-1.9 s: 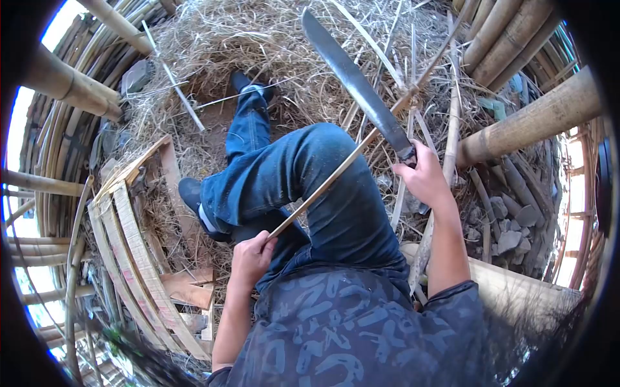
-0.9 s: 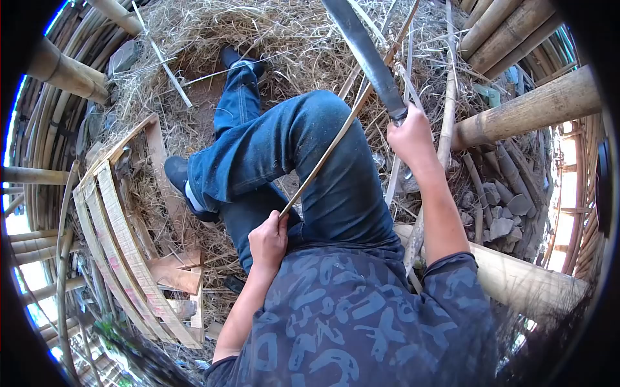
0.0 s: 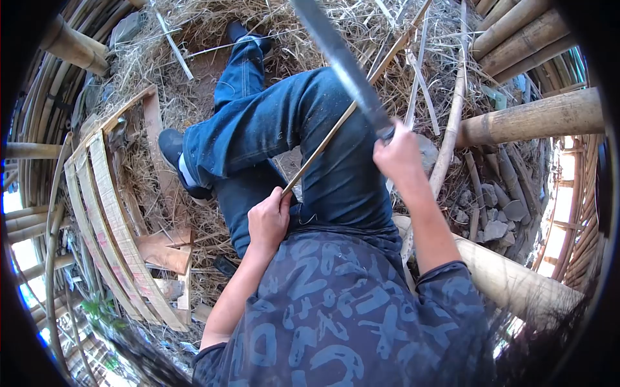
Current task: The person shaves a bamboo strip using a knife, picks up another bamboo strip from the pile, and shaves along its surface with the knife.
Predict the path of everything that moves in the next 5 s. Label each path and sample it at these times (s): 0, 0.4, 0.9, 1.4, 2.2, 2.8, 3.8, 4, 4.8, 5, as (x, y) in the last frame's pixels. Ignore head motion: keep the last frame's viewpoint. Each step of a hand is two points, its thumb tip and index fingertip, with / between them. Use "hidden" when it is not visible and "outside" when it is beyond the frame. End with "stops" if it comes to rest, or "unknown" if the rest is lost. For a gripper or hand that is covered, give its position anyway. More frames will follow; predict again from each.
long steel machete knife: (347, 66) (346, 71) (342, 93) (340, 90) (340, 101) (323, 118) (337, 110) (330, 109) (412, 96) (380, 71)
long thin bamboo strip: (358, 101) (353, 104) (360, 102) (342, 119) (337, 125) (340, 120) (330, 134) (329, 135) (343, 128) (347, 121)
left hand: (288, 192)/(280, 200) (290, 192)/(282, 198) (281, 194)/(272, 202) (246, 209)/(243, 215) (249, 206)/(246, 210) (251, 206)/(247, 207) (222, 238)/(208, 245) (222, 238)/(209, 245) (293, 195)/(278, 179) (289, 180)/(280, 194)
right hand: (380, 139)/(385, 124) (377, 142)/(383, 126) (377, 160)/(378, 147) (365, 149)/(368, 139) (361, 160)/(366, 150) (354, 174)/(358, 161) (356, 176)/(364, 172) (355, 177)/(363, 173) (400, 150)/(396, 156) (384, 145)/(391, 142)

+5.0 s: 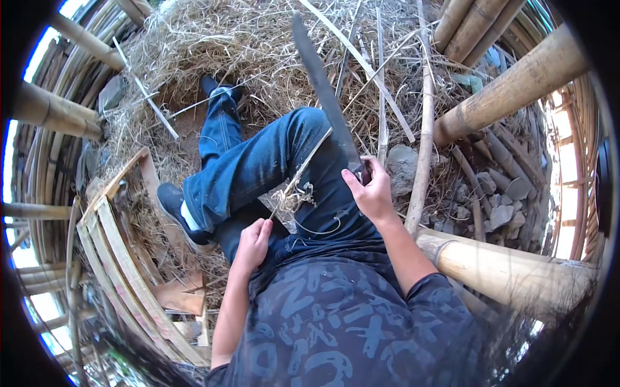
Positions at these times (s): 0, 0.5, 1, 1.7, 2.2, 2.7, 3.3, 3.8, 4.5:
long steel machete knife: (327, 102) (284, 126) (319, 76) (265, 155) (278, 113) (280, 121) (281, 117) (319, 70) (288, 124)
long thin bamboo strip: (312, 155) (313, 150) (315, 144) (292, 142) (308, 144) (307, 150) (309, 149) (312, 142) (305, 155)
left hand: (270, 220)/(266, 233) (273, 246)/(265, 253) (259, 238)/(259, 254) (250, 256)/(246, 269) (262, 233)/(258, 244) (267, 234)/(262, 245) (266, 236)/(263, 245) (269, 232)/(265, 242) (270, 231)/(265, 243)
right hand: (346, 171)/(354, 166) (330, 177)/(345, 162) (346, 150)/(364, 141) (308, 175)/(327, 157) (323, 145)/(348, 140) (326, 140)/(353, 137) (325, 139)/(352, 138) (357, 103)/(377, 112) (334, 132)/(360, 124)

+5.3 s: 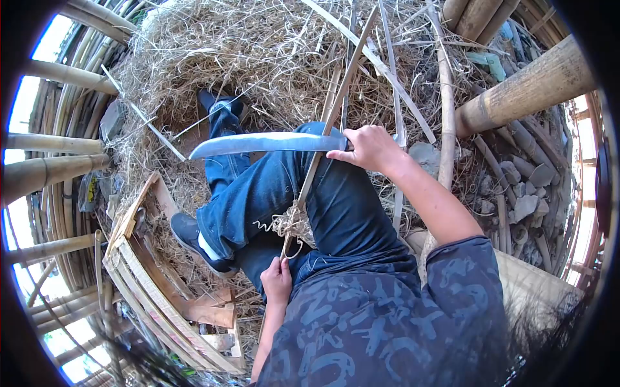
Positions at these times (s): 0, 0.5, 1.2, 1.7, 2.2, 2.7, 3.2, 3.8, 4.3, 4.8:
long steel machete knife: (276, 142) (299, 98) (285, 130) (343, 48) (279, 132) (283, 145) (298, 74) (279, 140) (285, 107) (278, 124)
right hand: (329, 156)/(352, 143) (349, 119)/(378, 118) (334, 138)/(364, 134) (380, 78)/(403, 98) (333, 149)/(362, 145) (333, 148)/(360, 135) (348, 103)/(371, 110) (327, 143)/(355, 131) (340, 116)/(367, 111) (332, 125)/(363, 119)

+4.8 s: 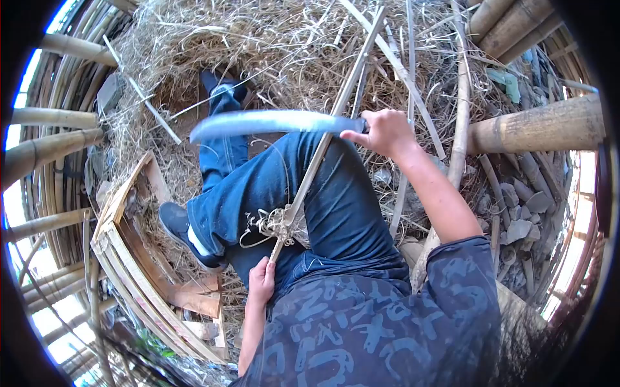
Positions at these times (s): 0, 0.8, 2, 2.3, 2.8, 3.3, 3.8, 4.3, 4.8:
long steel machete knife: (286, 121) (352, 32) (282, 111) (276, 126) (273, 144) (275, 136) (281, 131) (284, 121) (285, 120)
long thin bamboo strip: (321, 151) (329, 129) (313, 139) (312, 153) (312, 166) (309, 182) (318, 193) (312, 203) (304, 221)
left hand: (272, 262)/(269, 272) (271, 263)/(269, 273) (273, 260)/(271, 270) (276, 264)/(275, 273) (285, 266)/(284, 269) (282, 268)/(282, 270) (285, 262)/(285, 269) (285, 267)/(283, 274) (281, 281)/(280, 288)
right hand: (346, 131)/(378, 127) (386, 71)/(405, 82) (337, 144)/(365, 144) (332, 163)/(361, 159) (324, 168)/(360, 157) (331, 162)/(369, 152) (334, 164)/(364, 155) (333, 159)/(366, 155) (331, 160)/(360, 157)

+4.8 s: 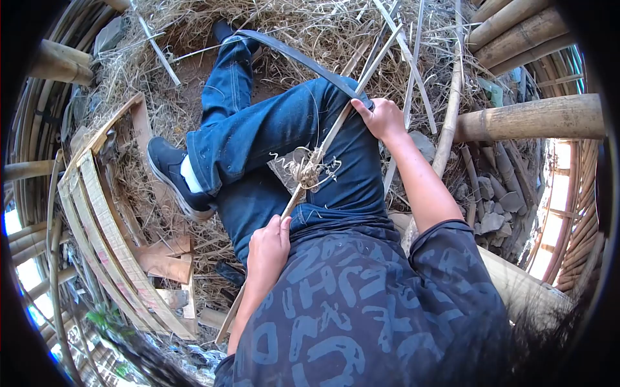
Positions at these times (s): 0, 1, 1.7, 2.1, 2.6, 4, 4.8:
long steel machete knife: (310, 64) (324, 61) (317, 59) (332, 63) (350, 58) (232, 95) (206, 151)
long thin bamboo strip: (319, 155) (306, 192) (297, 198) (288, 213) (140, 238) (308, 165) (293, 176)
left hand: (286, 219)/(281, 231) (267, 277)/(262, 286) (239, 312)/(237, 321) (226, 339)/(226, 349) (191, 363)/(196, 374) (236, 303)/(237, 316) (243, 307)/(245, 311)
right hand: (350, 103)/(369, 113) (354, 100)/(372, 111) (356, 103)/(371, 112) (356, 101)/(372, 110) (370, 94)/(382, 111) (331, 146)/(361, 147) (289, 174)/(334, 150)

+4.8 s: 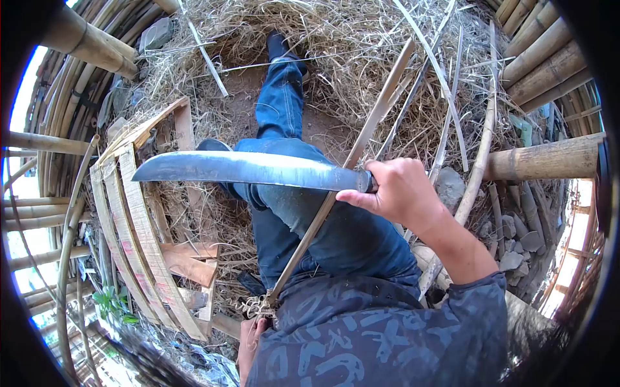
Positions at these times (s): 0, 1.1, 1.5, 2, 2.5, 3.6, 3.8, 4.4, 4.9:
long steel machete knife: (262, 169) (303, 98) (288, 136) (234, 162) (239, 153) (255, 144) (275, 133) (256, 148) (292, 135)
long thin bamboo strip: (329, 200) (341, 185) (328, 195) (288, 175) (292, 188) (316, 216) (310, 219) (323, 209) (294, 230)
left hand: (263, 317)/(263, 322) (283, 304)/(281, 300) (262, 315)/(259, 324) (255, 323)/(258, 328) (259, 328)/(261, 331) (256, 334)/(254, 336) (248, 334)/(246, 343) (269, 331)/(268, 335) (234, 341)/(235, 346)
right hand: (338, 202)/(379, 184) (371, 135)/(401, 135) (365, 174)/(398, 164) (307, 184)/(352, 161) (306, 176)/(353, 157) (325, 186)/(359, 171) (329, 180)/(358, 168) (331, 191)/(366, 176) (332, 182)/(363, 176)

